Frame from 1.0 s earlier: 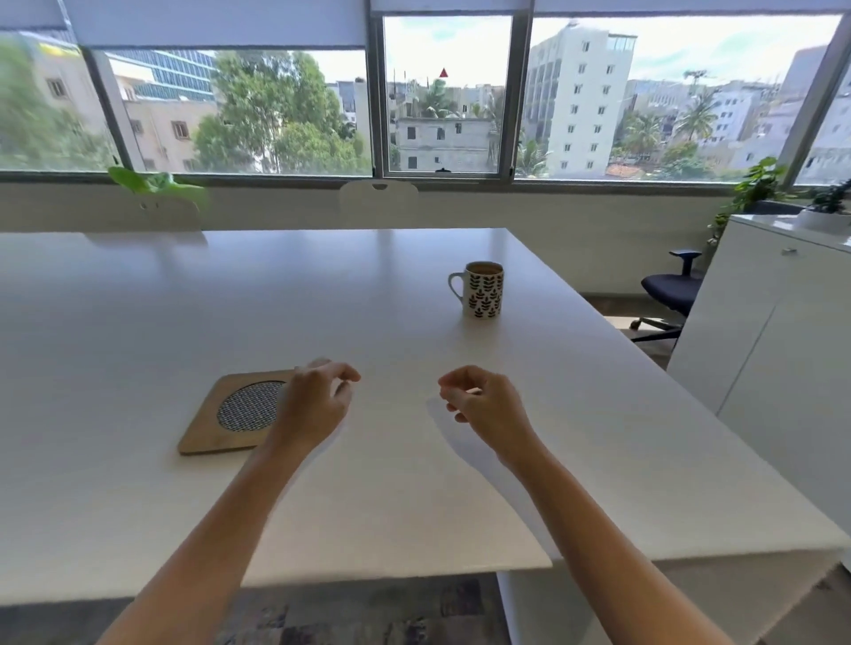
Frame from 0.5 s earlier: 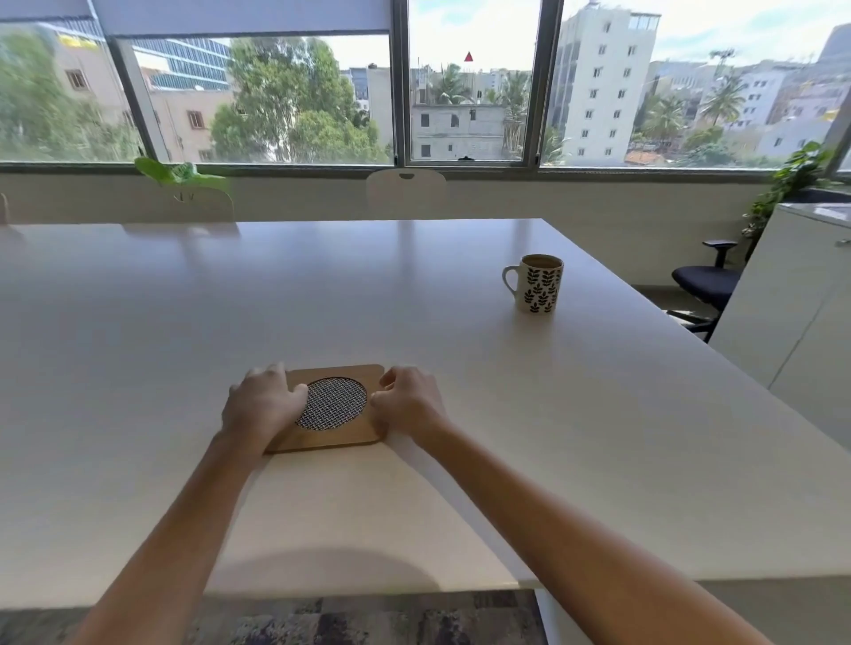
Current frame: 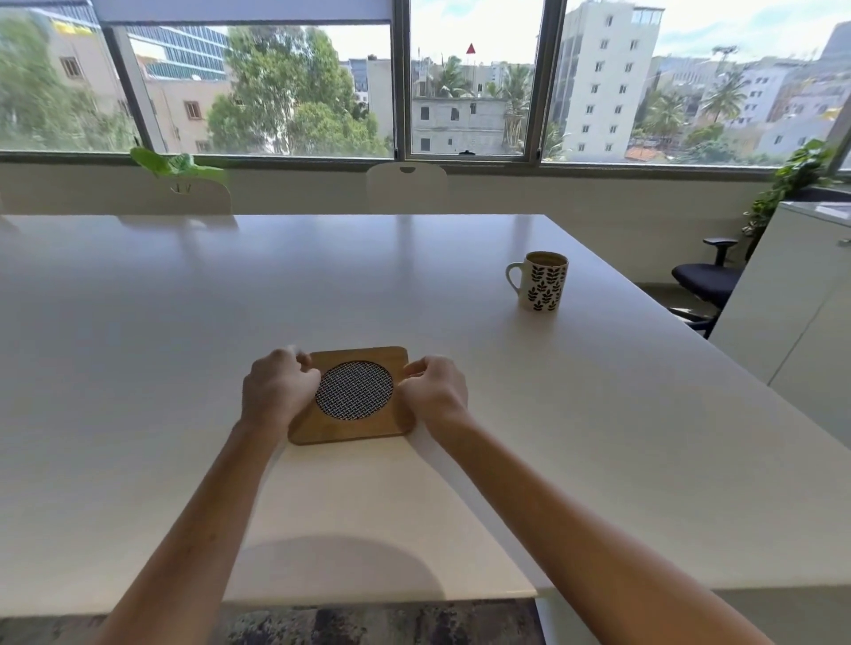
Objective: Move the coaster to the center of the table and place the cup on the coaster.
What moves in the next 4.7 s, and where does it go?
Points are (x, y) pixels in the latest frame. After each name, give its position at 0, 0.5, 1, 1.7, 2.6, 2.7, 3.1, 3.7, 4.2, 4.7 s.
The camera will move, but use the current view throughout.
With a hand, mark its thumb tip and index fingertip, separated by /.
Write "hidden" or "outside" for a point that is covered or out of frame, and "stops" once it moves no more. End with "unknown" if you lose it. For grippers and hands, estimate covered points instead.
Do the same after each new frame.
square wooden coaster with patterned center: (354, 391) (493, 349) (585, 371) (584, 379) (579, 385) stops
leaf-patterned mug: (543, 281) (543, 281) (543, 281) (543, 281) (543, 281) (543, 281) (543, 285) (558, 279) (584, 315) (592, 347)
left hand: (307, 371)/(307, 363) (424, 336)/(439, 322) (521, 370)/(541, 357) (526, 376)/(541, 365) (513, 278)/(501, 262) (514, 277)/(507, 261) (510, 276)/(509, 271) (523, 265)/(522, 262) (541, 302)/(539, 296) (545, 334)/(544, 327)
right hand: (405, 405)/(397, 384) (541, 360)/(538, 343) (632, 371)/(630, 360) (638, 381)/(625, 371) (552, 294)/(571, 260) (546, 298)/(562, 260) (534, 301)/(549, 269) (551, 296)/(567, 255) (579, 337)/(594, 285) (589, 371)/(603, 313)

